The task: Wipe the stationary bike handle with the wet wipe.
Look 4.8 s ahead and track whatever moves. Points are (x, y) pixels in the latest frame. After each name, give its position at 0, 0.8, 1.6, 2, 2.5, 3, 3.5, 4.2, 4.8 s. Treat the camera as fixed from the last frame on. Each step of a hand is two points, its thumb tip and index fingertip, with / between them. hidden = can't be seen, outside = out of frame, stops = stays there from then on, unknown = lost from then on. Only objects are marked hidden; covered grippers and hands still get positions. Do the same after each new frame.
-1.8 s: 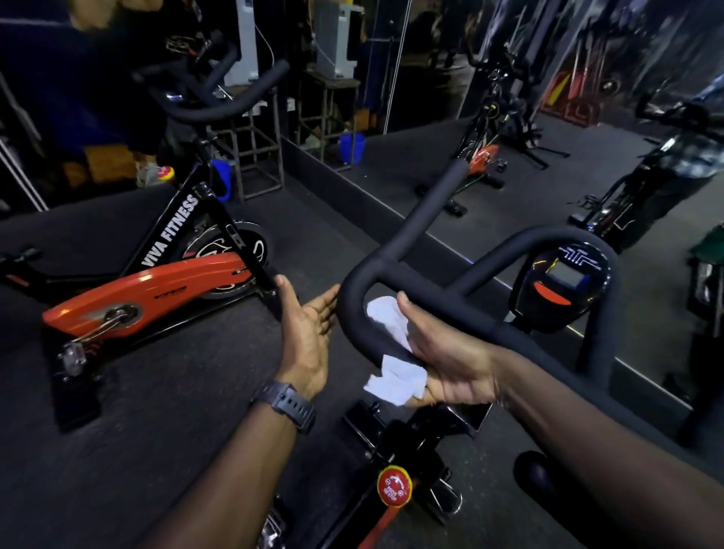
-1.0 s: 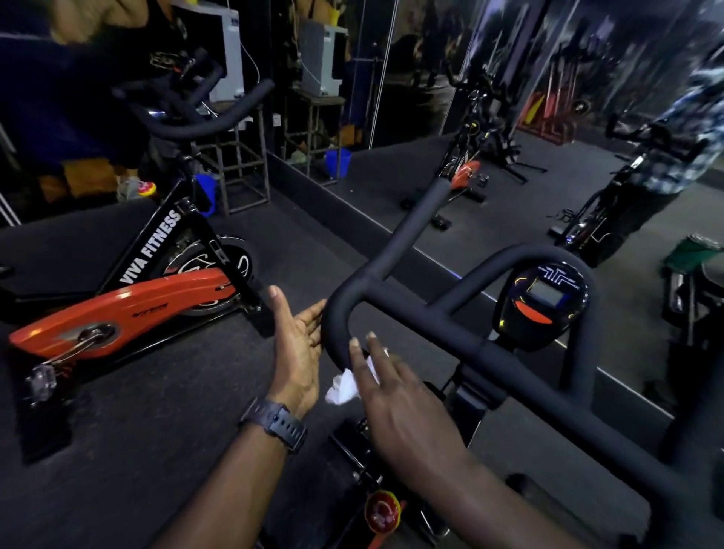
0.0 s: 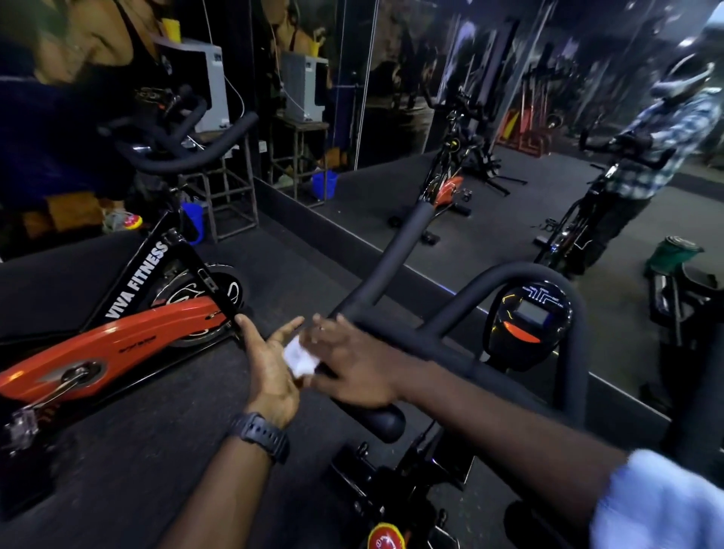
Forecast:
white wet wipe: (300, 357) (381, 447) (366, 320) (349, 289) (392, 273) (421, 246) (421, 255) (410, 222) (376, 276)
left hand: (243, 315)/(304, 318) (267, 292)/(331, 316) (280, 281)/(335, 305) (320, 232)/(359, 260) (334, 241)/(360, 259) (336, 244)/(360, 250) (355, 222)/(374, 242) (352, 228)/(370, 246) (355, 234)/(381, 256)
right hand: (305, 375)/(302, 341) (351, 391)/(361, 411) (359, 295)/(359, 280) (358, 316)/(348, 308) (406, 238)/(405, 233) (422, 213)/(423, 208) (431, 212)/(430, 211) (440, 200)/(439, 192) (400, 270)/(377, 265)

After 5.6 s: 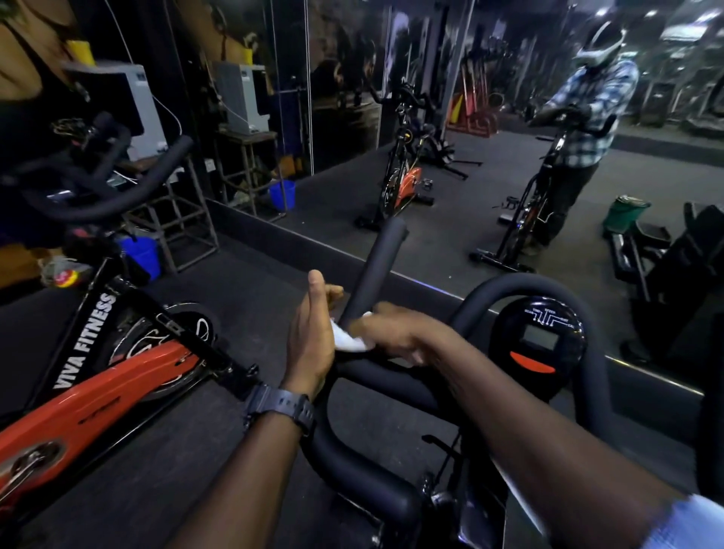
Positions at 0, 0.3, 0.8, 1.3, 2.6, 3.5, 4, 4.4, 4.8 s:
white wet wipe: (347, 337) (360, 345) (336, 380) (341, 384) (322, 364) (488, 491) (475, 523) (489, 537) outside
left hand: (309, 267)/(350, 294) (319, 270)/(359, 296) (311, 269)/(350, 288) (295, 272)/(345, 287) (275, 321)/(325, 329) (415, 495)/(399, 443) (451, 535)/(399, 464) (426, 523)/(397, 468) outside
right hand: (347, 336)/(351, 342) (360, 342)/(362, 343) (328, 354)/(317, 340) (333, 358)/(330, 354) (333, 367)/(319, 354) (514, 496)/(493, 489) (494, 525)/(476, 522) (491, 528)/(474, 524) outside

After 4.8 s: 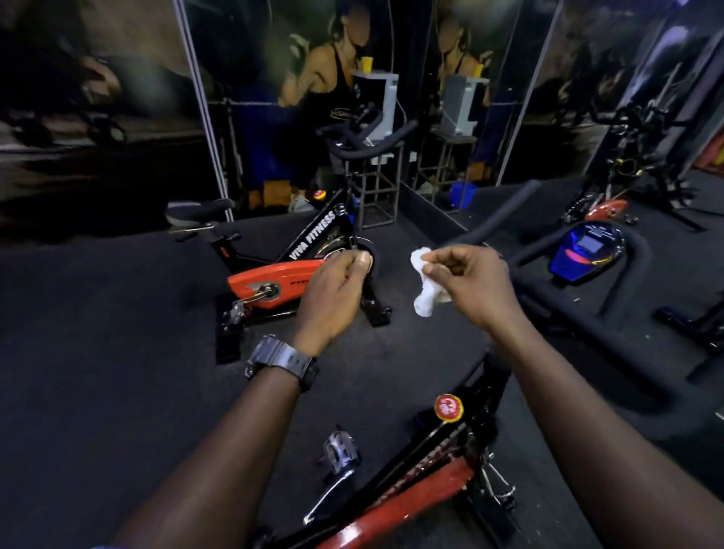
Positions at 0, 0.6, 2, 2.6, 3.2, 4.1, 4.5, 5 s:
white wet wipe: (427, 283) (19, 497) outside outside outside outside (163, 530) outside
left hand: (365, 255)/(369, 262) outside outside outside outside/(38, 548) outside outside/(55, 547) outside/(54, 547)
right hand: (425, 267)/(423, 262) (6, 480)/outside outside outside outside outside outside/(171, 522) outside

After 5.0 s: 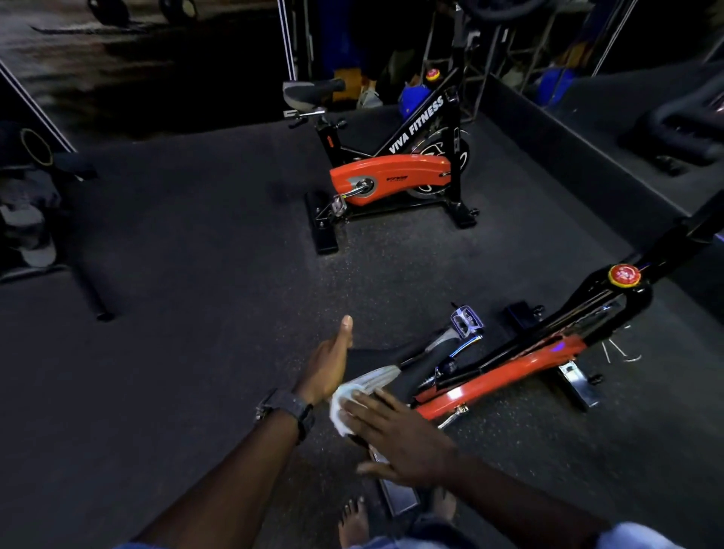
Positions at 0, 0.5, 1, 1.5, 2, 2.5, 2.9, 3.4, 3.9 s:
white wet wipe: (343, 408) (363, 410) (359, 407) (358, 400) (429, 370) (433, 370) (432, 327) (342, 353) (321, 411)
left hand: (348, 316)/(358, 335) (351, 319)/(359, 333) (356, 320)/(362, 338) (364, 314)/(370, 333) (364, 321)/(368, 338) (363, 327)/(366, 340) (351, 332)/(357, 344) (293, 326)/(312, 338) (301, 336)/(327, 350)
right hand: (357, 461)/(346, 407) (380, 447)/(360, 414) (350, 423)/(356, 372) (371, 438)/(348, 396) (413, 386)/(437, 365) (416, 371)/(433, 364) (437, 336)/(432, 327) (342, 359)/(336, 348) (348, 440)/(340, 434)

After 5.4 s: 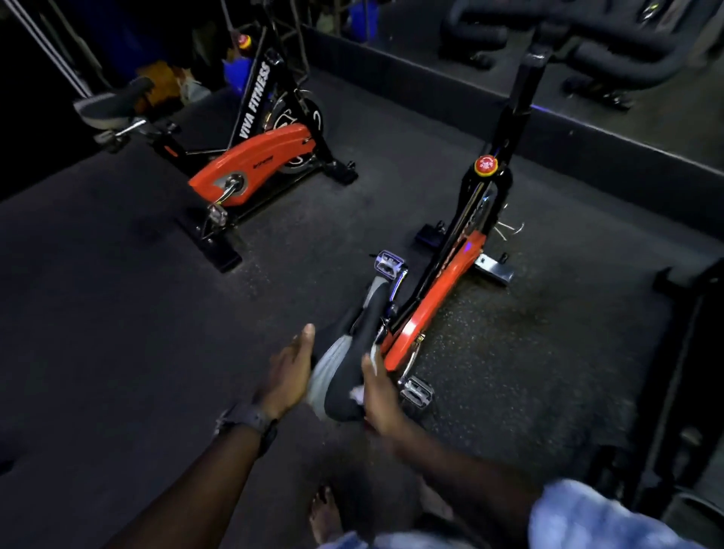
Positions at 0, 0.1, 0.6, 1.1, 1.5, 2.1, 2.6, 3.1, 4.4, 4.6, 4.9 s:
white wet wipe: (362, 388) (364, 358) (383, 294) (378, 279) (352, 320) (329, 341) (337, 331) outside outside outside outside
left hand: (308, 320)/(316, 330) (312, 309)/(328, 327) (339, 269)/(370, 306) (345, 246)/(375, 287) (344, 237)/(364, 281) (360, 249)/(381, 282) (352, 228)/(375, 266) outside outside outside outside
right hand: (361, 355)/(373, 340) (362, 324)/(365, 321) (372, 302)/(387, 287) (360, 307)/(368, 286) (327, 329)/(342, 331) (318, 344)/(326, 351) (344, 306)/(344, 315) outside outside outside outside

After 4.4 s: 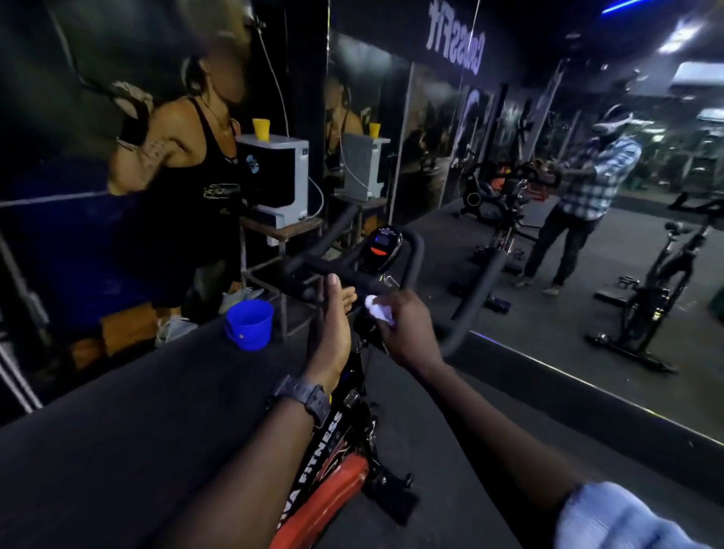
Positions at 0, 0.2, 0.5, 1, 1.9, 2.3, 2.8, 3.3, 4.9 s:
white wet wipe: (379, 309) (373, 317) (366, 327) (379, 328) (367, 333) (368, 336) (368, 339) (394, 351) (406, 320)
left hand: (329, 278)/(355, 287) (343, 275)/(366, 294) (335, 282)/(360, 298) (344, 284)/(370, 299) (371, 252)/(410, 278) (372, 259)/(408, 278) (391, 258)/(422, 287) (413, 268)/(427, 295) (394, 253)/(401, 271)
right hand: (375, 314)/(379, 322) (368, 340)/(357, 311) (377, 350)/(356, 333) (383, 337)/(386, 320) (359, 333)/(373, 315) (360, 331)/(371, 326) (367, 330)/(376, 333) (371, 370)/(399, 331) (413, 311)/(408, 306)

